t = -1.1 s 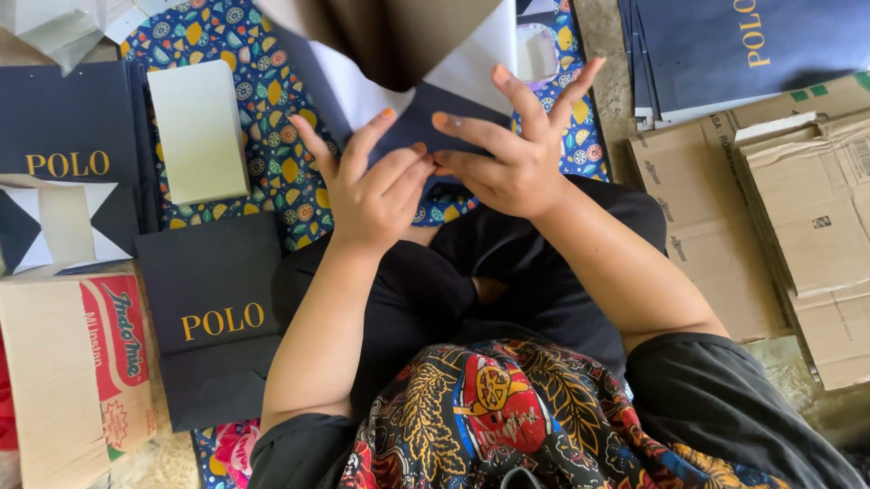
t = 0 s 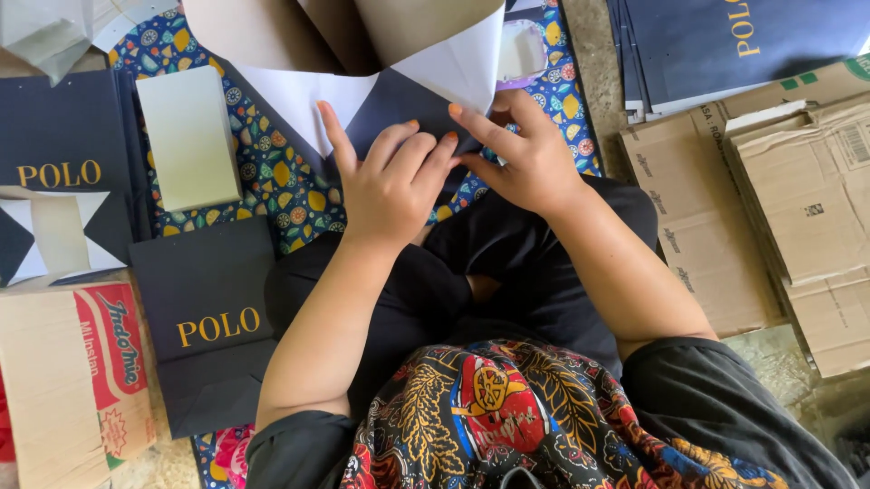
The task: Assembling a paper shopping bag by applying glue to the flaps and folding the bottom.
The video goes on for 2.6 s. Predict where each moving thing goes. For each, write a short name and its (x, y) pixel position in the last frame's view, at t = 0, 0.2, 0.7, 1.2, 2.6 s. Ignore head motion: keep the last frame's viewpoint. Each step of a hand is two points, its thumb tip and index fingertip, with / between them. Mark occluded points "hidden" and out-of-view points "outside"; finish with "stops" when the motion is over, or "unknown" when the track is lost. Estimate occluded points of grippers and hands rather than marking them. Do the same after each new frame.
half-folded navy paper bag with white flaps: (374, 84) (367, 85) (363, 84) (358, 74) (418, 55)
left hand: (451, 135)/(446, 144) (443, 131)/(440, 152) (432, 130)/(433, 154) (421, 137)/(415, 133) outside
right hand: (458, 148)/(456, 109) (450, 147)/(447, 105) (450, 139)/(457, 129) (455, 132)/(457, 123) (485, 4)/outside

